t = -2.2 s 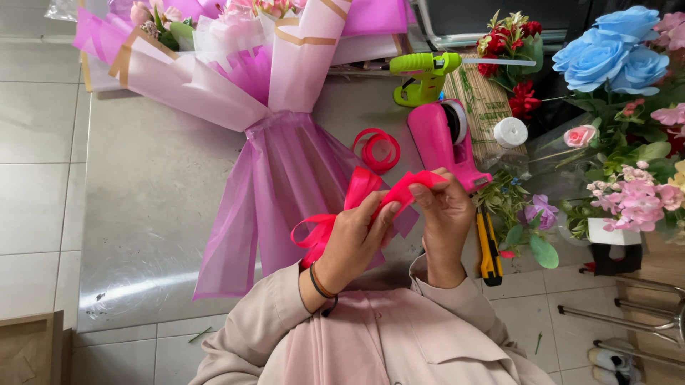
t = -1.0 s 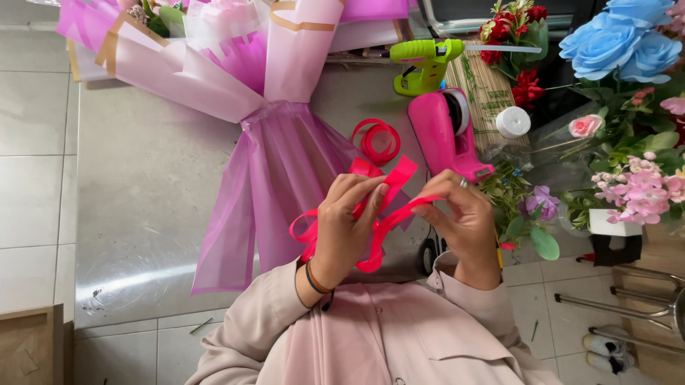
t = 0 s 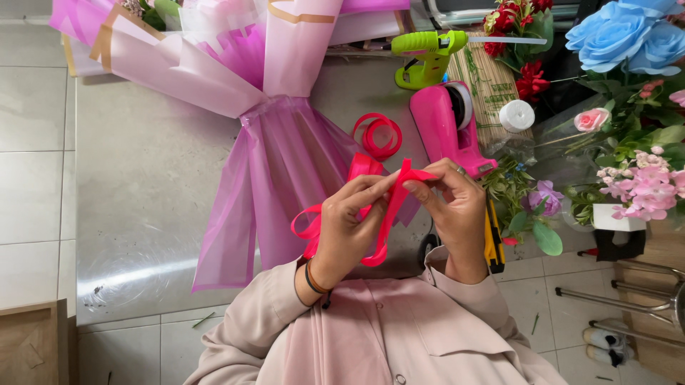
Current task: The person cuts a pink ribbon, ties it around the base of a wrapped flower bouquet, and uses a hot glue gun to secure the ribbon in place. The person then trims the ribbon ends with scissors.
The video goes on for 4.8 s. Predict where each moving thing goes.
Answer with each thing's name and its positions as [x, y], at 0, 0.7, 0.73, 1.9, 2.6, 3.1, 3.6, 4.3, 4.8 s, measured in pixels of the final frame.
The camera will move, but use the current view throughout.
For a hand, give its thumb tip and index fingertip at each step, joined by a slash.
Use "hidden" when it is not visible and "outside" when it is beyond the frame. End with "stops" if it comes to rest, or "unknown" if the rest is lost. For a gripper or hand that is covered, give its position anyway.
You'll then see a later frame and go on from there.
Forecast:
pink ribbon bow: [359, 205] [358, 205] [358, 206] [368, 205] [367, 203] [361, 199] [351, 188] [339, 182] [342, 184]
black-handled scissors: [430, 242] [430, 242] [430, 242] hidden hidden hidden hidden [433, 229] [447, 243]
left hand: [384, 197]/[399, 173] [397, 193]/[400, 179] [398, 193]/[400, 178] [388, 184]/[387, 175] [391, 187]/[394, 185] [400, 197]/[396, 176] [391, 192]/[386, 185] [383, 183]/[379, 183] [386, 182]/[382, 180]
right hand: [403, 182]/[413, 182] [406, 179]/[433, 148] [408, 178]/[430, 151] [400, 186]/[403, 186] [402, 187]/[399, 185] [402, 192]/[415, 153] [390, 204]/[395, 189] [430, 236]/[445, 228] [443, 261]/[452, 241]

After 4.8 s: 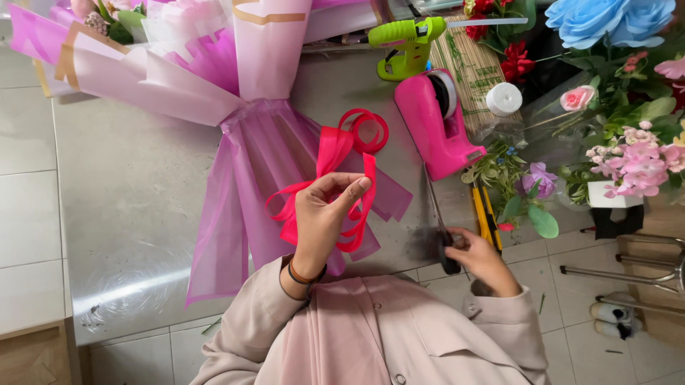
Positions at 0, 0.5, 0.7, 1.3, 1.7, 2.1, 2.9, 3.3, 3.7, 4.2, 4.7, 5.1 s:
pink ribbon bow: [326, 184] [326, 190] [323, 188] [318, 185] [319, 184] [320, 184] [318, 184] [318, 186] [322, 184] [325, 188] [326, 184] [280, 111]
black-handled scissors: [443, 232] [427, 231] [415, 222] [394, 226] [394, 224] [395, 225] [393, 227] [396, 232] [403, 230] [444, 206] [442, 198] [439, 191]
left hand: [371, 179]/[367, 177] [376, 179]/[371, 180] [370, 179]/[366, 180] [375, 184]/[372, 180] [378, 184]/[375, 182] [380, 184]/[376, 182] [380, 187]/[378, 186] [385, 194]/[382, 191] [388, 194]/[384, 192] [429, 248]/[432, 243] [328, 193]/[309, 182] [273, 119]/[261, 109]
right hand: [440, 250]/[448, 230] [409, 267]/[411, 226] [414, 265]/[400, 222] [380, 244]/[383, 229] [387, 240]/[383, 230] [394, 240]/[383, 231] [374, 251]/[381, 229] [385, 242]/[383, 242] [391, 237]/[388, 240] [435, 222]/[453, 208] [438, 221]/[448, 196] [436, 215]/[443, 189]

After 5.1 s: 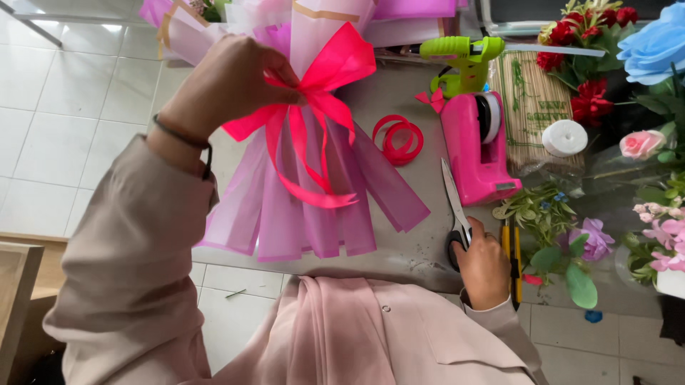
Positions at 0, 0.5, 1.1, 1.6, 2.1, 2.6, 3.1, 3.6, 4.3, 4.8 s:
pink ribbon bow: [304, 96] [302, 99] [301, 97] [312, 108] [590, 108] [461, 179] [457, 188] stops
coiled pink ribbon strip: [398, 140] [398, 140] [398, 140] [398, 140] [398, 140] [398, 140] [399, 122] [353, 157] [344, 199] [352, 178]
black-handled scissors: [458, 218] [458, 214] [456, 225] [439, 224] stops
left hand: [300, 104]/[293, 93] [299, 99]/[294, 99] [285, 87]/[287, 89] [275, 134]/[269, 130] [275, 156]/[280, 152] [288, 162]/[294, 157] [284, 167]/[298, 158] [327, 196]/[328, 193] [320, 173]/[320, 176] [306, 172]/[305, 177]
right hand: [455, 246]/[470, 221] [456, 242]/[473, 217] [457, 244]/[478, 232] [316, 137]/[330, 89] [501, 132]/[494, 94] [440, 176]/[427, 157] [401, 108]/[403, 107] [371, 157]/[360, 152] [336, 192]/[350, 156] [460, 85]/[464, 68]

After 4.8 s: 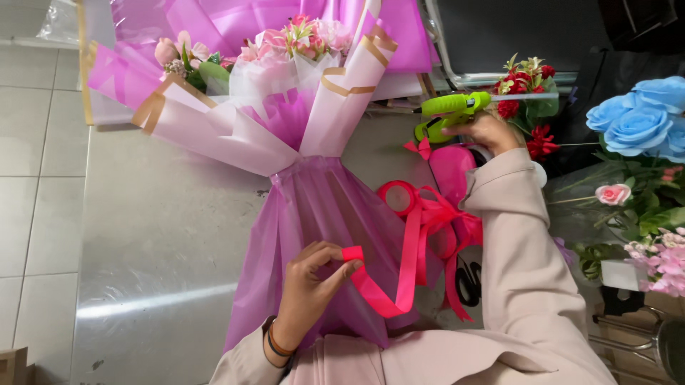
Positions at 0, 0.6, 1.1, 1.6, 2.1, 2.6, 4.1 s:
coiled pink ribbon strip: [407, 262] [393, 257] [390, 266] stops
green hot glue gun: [453, 112] [527, 113] [379, 204] [371, 190] [373, 187] [376, 191] [392, 172]
left hand: [360, 265]/[354, 268] [346, 266]/[340, 263] [343, 264]/[338, 268] [343, 265]/[337, 263] [343, 265]/[337, 263] [343, 263]/[338, 266] [343, 262]/[336, 269]
right hand: [443, 135]/[441, 118] [497, 139]/[518, 116] [381, 201]/[373, 188] [369, 193]/[371, 183] [371, 190]/[374, 185] [379, 198]/[371, 179] [383, 185]/[384, 170]

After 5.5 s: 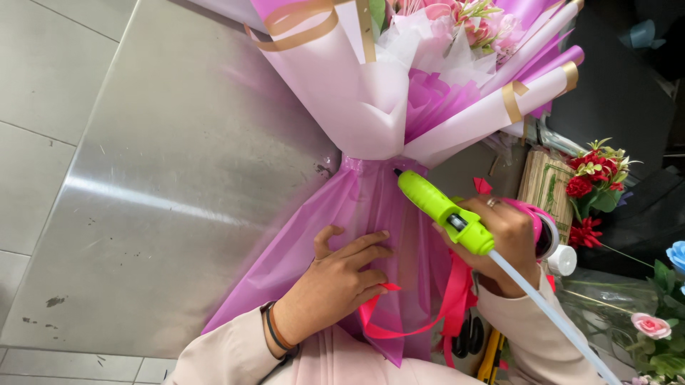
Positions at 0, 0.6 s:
coiled pink ribbon strip: [442, 312] [463, 327]
green hot glue gun: [447, 212] [531, 164]
left hand: [392, 287]/[378, 287] [399, 264]/[388, 257]
right hand: [439, 227]/[458, 207] [525, 158]/[534, 157]

